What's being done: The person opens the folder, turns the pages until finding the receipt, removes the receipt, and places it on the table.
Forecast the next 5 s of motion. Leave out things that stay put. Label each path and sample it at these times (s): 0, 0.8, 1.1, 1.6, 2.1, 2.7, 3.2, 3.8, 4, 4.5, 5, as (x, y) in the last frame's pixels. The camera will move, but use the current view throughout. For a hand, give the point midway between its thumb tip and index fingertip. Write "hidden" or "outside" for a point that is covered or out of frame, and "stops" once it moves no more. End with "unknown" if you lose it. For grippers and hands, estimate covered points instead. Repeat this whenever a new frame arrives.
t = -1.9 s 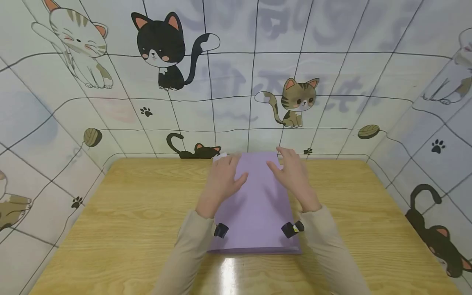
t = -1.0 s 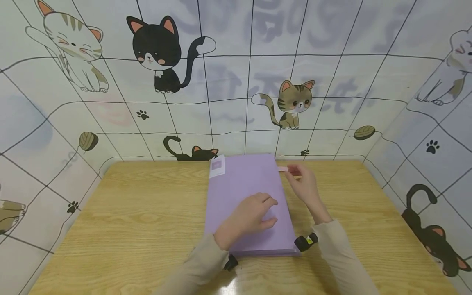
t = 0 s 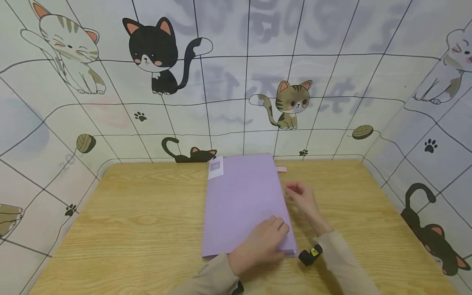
purple folder: (247, 204) (244, 202) (241, 202) (234, 204) (220, 206) (209, 206) (208, 207) stops
left hand: (288, 242) (284, 234) (272, 229) (235, 217) (188, 210) (143, 213) (116, 222) (109, 238) (110, 243) (116, 251) (127, 235)
right hand: (290, 188) (281, 195) (278, 197) (275, 199) stops

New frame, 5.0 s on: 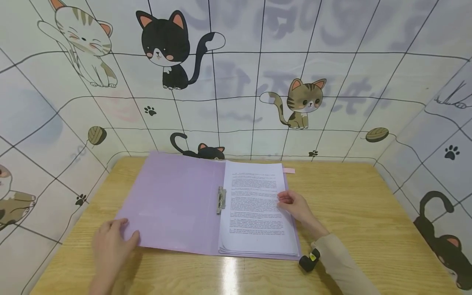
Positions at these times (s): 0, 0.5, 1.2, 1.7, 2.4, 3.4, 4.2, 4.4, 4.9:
left hand: (134, 228) (184, 199) (194, 198) (194, 202) stops
right hand: (281, 201) (282, 200) (281, 200) (282, 199) (282, 172) (282, 164) (282, 163) (280, 164) (279, 176)

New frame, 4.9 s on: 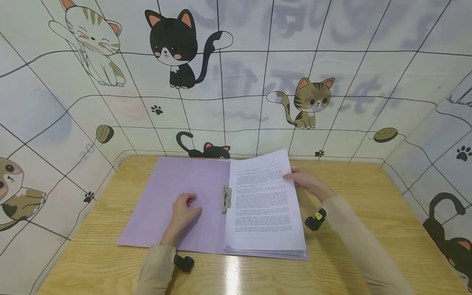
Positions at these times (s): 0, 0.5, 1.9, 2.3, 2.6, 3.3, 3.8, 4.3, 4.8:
printed white page: (263, 202) (261, 199) (247, 192) (240, 190) (235, 190) (221, 195) (208, 196) (205, 200) (206, 201)
left hand: (200, 204) (200, 204) (223, 207) (237, 227) (232, 223) (202, 218) (179, 217) (176, 224) (175, 227)
right hand: (285, 175) (280, 170) (252, 156) (245, 157) (241, 158) (239, 159) (253, 163) (268, 165) (283, 166)

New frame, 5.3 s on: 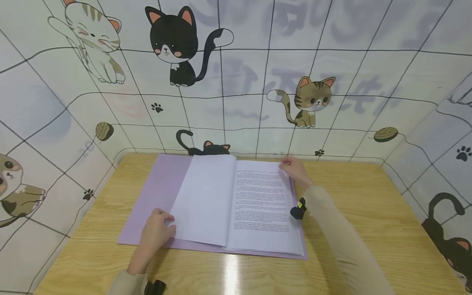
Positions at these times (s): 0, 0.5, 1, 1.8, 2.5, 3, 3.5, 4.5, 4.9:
printed white page: (263, 206) (263, 206) (263, 206) (261, 204) (261, 204) (260, 202) (259, 201) (256, 195) (251, 192)
right hand: (284, 163) (285, 161) (285, 163) (287, 162) (289, 162) (287, 162) (281, 169) (278, 167) (271, 162)

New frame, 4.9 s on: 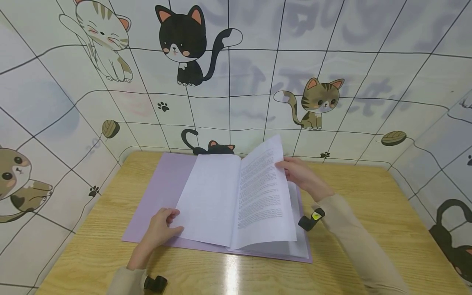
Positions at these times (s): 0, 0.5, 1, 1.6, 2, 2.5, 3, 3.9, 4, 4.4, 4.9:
printed white page: (263, 196) (257, 194) (253, 192) (245, 190) (235, 189) (228, 192) (223, 196) (210, 197) stops
left hand: (183, 223) (182, 222) (189, 219) (215, 224) (224, 227) (218, 220) (204, 216) (182, 215) (180, 215) (179, 217) (177, 225)
right hand: (276, 163) (266, 159) (258, 157) (249, 157) (243, 158) (237, 160) (235, 162) (261, 167) (264, 166) (276, 166) (288, 163)

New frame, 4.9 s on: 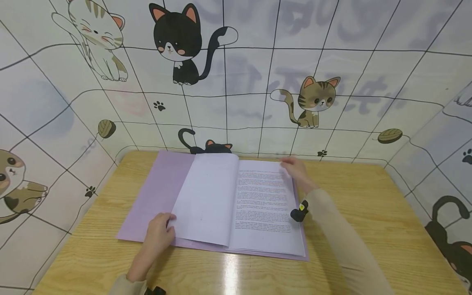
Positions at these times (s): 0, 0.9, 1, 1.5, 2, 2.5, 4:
printed white page: (264, 206) (264, 206) (264, 206) (265, 203) (264, 202) (264, 199) (250, 194)
right hand: (285, 161) (287, 163) (287, 163) (288, 161) (285, 164) (283, 167) (258, 158)

